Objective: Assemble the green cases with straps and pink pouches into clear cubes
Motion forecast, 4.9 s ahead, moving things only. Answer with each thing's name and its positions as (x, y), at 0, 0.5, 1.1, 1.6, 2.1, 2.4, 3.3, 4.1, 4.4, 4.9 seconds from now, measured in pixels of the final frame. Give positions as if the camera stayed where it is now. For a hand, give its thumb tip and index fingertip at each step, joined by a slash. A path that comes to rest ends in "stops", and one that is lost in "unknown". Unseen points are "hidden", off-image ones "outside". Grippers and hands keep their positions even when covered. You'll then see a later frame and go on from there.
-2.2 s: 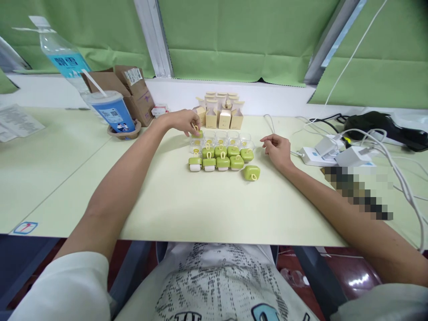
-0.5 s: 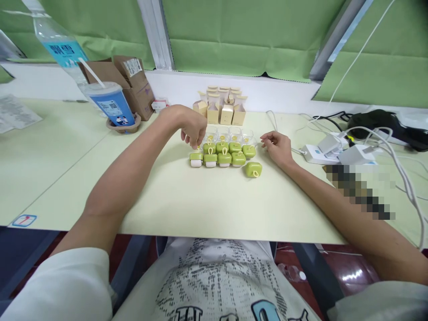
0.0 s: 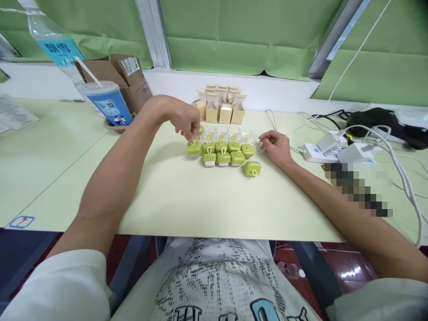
green case with strap: (194, 149) (193, 132) (195, 134) (196, 137) (196, 138) (197, 140) (195, 141) (194, 140) (196, 139) (198, 137)
left hand: (191, 143)/(189, 140) (191, 127)/(190, 127) (195, 127)/(194, 129) (196, 131)/(194, 132) (196, 137)/(195, 132) (198, 140)/(200, 137) (196, 140)/(198, 136) (194, 135)/(193, 134) (199, 135)/(198, 131) (199, 146)/(211, 119)

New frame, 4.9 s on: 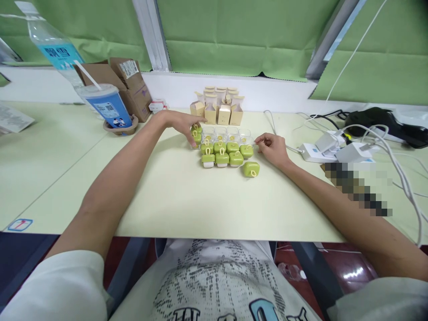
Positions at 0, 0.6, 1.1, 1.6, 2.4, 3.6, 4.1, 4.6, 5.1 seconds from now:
green case with strap: (207, 149) (207, 149) (211, 120) (208, 125) (209, 129) (208, 130) hidden hidden hidden
green case with strap: (208, 160) (208, 160) (208, 160) (208, 160) (208, 160) (208, 160) (208, 160) (208, 159) (210, 134)
left hand: (198, 148)/(210, 120) (206, 143)/(203, 143) (207, 113)/(208, 115) (206, 118)/(205, 119) (211, 129)/(208, 124) (211, 134)/(209, 125) (209, 141)/(208, 142) (205, 156)/(207, 153) (209, 128)/(207, 129)

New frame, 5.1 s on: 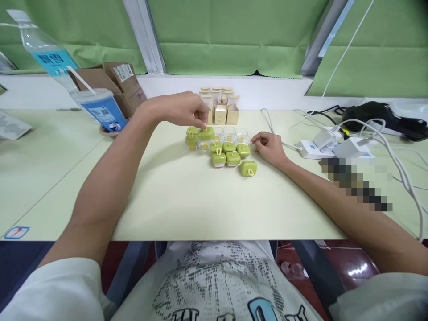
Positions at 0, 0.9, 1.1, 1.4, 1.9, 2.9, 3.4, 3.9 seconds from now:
green case with strap: (217, 147) (217, 147) (217, 147) (217, 147) (217, 147) (220, 119) (219, 126) hidden
left hand: (204, 128)/(203, 129) (200, 130)/(201, 130) (201, 131)/(203, 132) (204, 134)/(203, 135) (205, 140)/(205, 137) (218, 112)/(219, 112) (215, 119)/(216, 121) unknown

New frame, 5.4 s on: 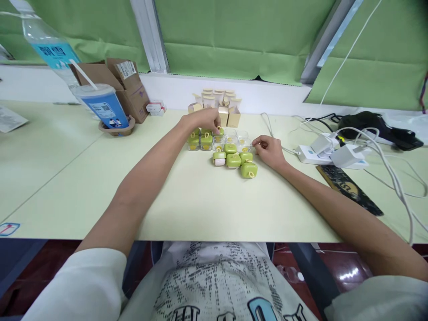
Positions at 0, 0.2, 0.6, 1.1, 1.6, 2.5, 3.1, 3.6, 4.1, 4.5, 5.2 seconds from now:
green case with strap: (219, 159) (219, 159) (219, 159) (219, 159) (220, 159) (220, 133) (219, 137) (220, 138) stops
left hand: (218, 137)/(216, 133) (218, 137)/(217, 132) (221, 138)/(218, 133) (217, 134)/(217, 129) (218, 148)/(219, 148) (217, 128)/(220, 127) (218, 132)/(220, 133) (218, 133)/(221, 133) stops

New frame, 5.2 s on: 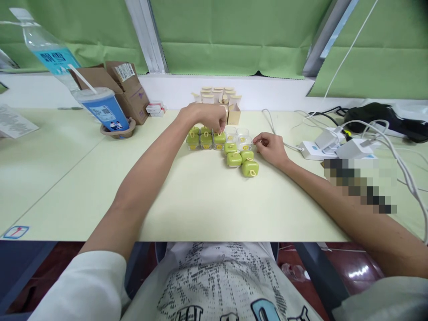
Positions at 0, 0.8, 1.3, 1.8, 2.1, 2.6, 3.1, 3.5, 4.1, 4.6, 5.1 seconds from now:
green case with strap: (231, 148) (231, 148) (230, 148) (244, 120) (235, 120) (231, 126) (231, 127) (231, 129) stops
left hand: (216, 133)/(219, 134) (215, 135)/(218, 137) (227, 142)/(231, 142) (237, 113)/(238, 116) (231, 113)/(234, 114) (226, 121)/(230, 121) (225, 122)/(231, 123) (227, 127)/(231, 125) (232, 136)/(235, 122) (232, 135)/(230, 131) (231, 136)/(231, 130)
right hand: (258, 145)/(253, 144) (258, 145)/(253, 144) (257, 145)/(252, 144) (257, 144)/(252, 144) (257, 144)/(252, 144) (257, 145)/(252, 144) (257, 145)/(252, 145) (257, 145)/(252, 145) (257, 145)/(253, 145) (257, 145)/(252, 141) (252, 148)/(246, 133)

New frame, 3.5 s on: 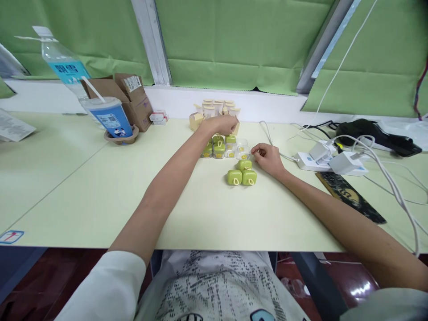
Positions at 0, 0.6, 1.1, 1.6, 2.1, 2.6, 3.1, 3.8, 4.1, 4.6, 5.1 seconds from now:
green case with strap: (235, 177) (235, 177) (235, 177) (235, 177) (235, 177) (235, 170) (234, 143) (233, 146) stops
left hand: (226, 137)/(231, 135) (231, 145)/(234, 132) (232, 145)/(229, 140) (231, 146)/(231, 140) (248, 170)/(248, 164) (233, 174)/(237, 166) (234, 147)/(237, 139) (233, 149)/(237, 144) (232, 152)/(236, 146) (233, 147)/(236, 144) (229, 145)/(236, 144)
right hand: (255, 155)/(251, 154) (256, 154)/(251, 154) (256, 155)/(251, 151) (250, 158)/(245, 143) (253, 156)/(248, 143) (255, 157)/(249, 144) (255, 157)/(249, 145) (254, 157)/(249, 147) (255, 157)/(249, 147) (255, 157)/(249, 147) (262, 151)/(250, 151)

